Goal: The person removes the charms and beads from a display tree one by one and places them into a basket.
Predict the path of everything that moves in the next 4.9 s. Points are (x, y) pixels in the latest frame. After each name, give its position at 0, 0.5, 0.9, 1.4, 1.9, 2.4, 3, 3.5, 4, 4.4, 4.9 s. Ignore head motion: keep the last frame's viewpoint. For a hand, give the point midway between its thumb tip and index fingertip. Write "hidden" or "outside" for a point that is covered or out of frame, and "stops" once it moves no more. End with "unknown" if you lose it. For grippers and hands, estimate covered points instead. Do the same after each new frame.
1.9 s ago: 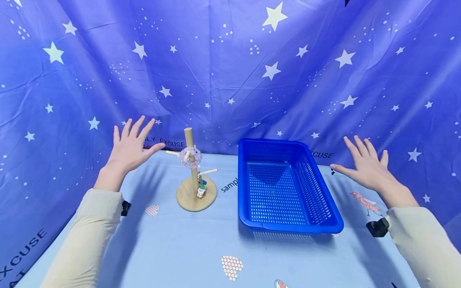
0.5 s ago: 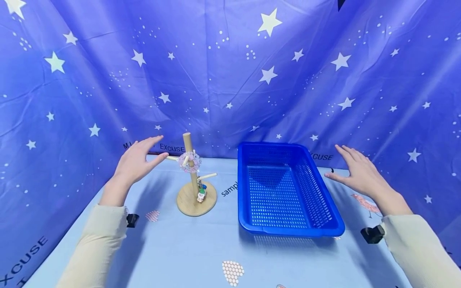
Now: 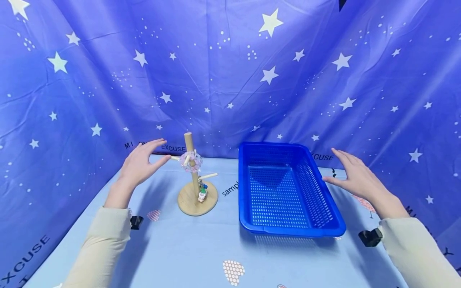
left hand: (170, 149) (171, 150) (172, 153) (173, 157) stops
right hand: (333, 163) (327, 167) (319, 170) (309, 174) (298, 174) (284, 174) (271, 175) (262, 176) (255, 176) (248, 175) (235, 174)

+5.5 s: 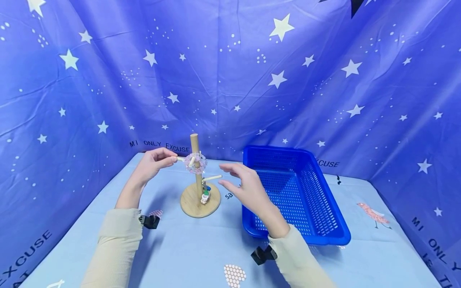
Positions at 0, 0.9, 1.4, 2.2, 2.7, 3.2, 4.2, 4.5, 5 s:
small lilac bead bracelet: (195, 164) (195, 164) (193, 163) (194, 165) (194, 165) (192, 165) (190, 171) (190, 177) (195, 178)
right hand: (221, 174) (204, 165) (201, 164) (203, 164) (203, 164) (200, 166) (197, 168) (196, 170) (201, 170)

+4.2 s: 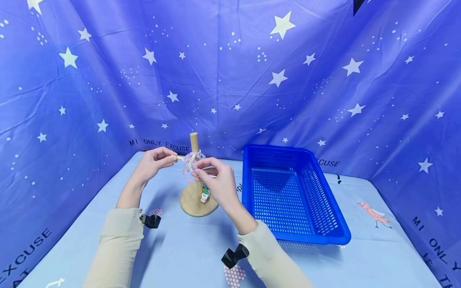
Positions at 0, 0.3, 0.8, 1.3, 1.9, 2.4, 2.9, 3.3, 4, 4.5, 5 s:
small lilac bead bracelet: (190, 171) (190, 177) (195, 178) (202, 176) (210, 170) (220, 165) (223, 158) (228, 151) (234, 141) (243, 141) (251, 144)
right hand: (197, 168) (196, 170) (201, 170) (210, 167) (220, 162) (227, 157) (231, 150) (236, 142) (243, 132) (252, 132) (260, 136)

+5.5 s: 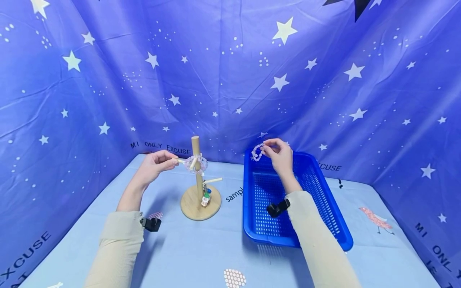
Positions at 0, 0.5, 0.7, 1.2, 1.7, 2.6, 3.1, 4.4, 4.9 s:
small lilac bead bracelet: (258, 152) (259, 159) (259, 164) (260, 175) (263, 178) stops
right hand: (267, 145) (268, 152) (268, 157) (267, 169) (272, 172) (272, 158) (267, 153) (238, 158) (227, 161)

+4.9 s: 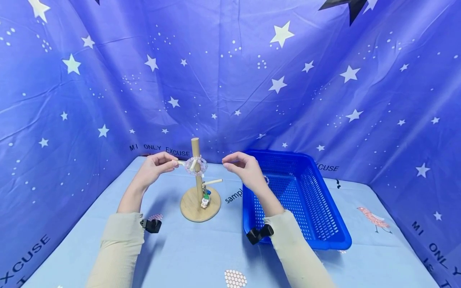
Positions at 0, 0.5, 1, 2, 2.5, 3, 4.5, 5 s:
pale pink bead bracelet with charm: (195, 166) (195, 166) (195, 166) (194, 166) (190, 167) (189, 167) (197, 176) (212, 169)
right hand: (226, 162) (217, 166) (212, 167) (206, 167) (201, 167) (199, 168) (209, 171) (224, 162)

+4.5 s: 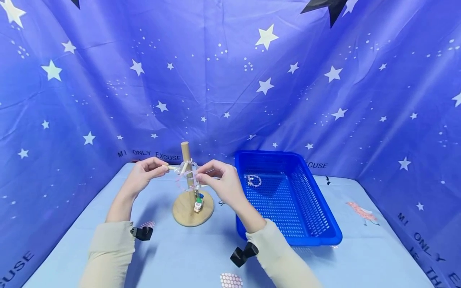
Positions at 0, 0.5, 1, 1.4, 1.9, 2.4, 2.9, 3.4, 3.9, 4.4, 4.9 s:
pale pink bead bracelet with charm: (187, 180) (202, 172) (218, 157) (227, 151) (238, 147) (245, 148) (248, 150) (248, 152) (253, 157) (255, 167) (265, 177)
right hand: (199, 174) (214, 164) (230, 150) (239, 145) (248, 142) (255, 143) (258, 145) (259, 147) (261, 153) (264, 162) (273, 173)

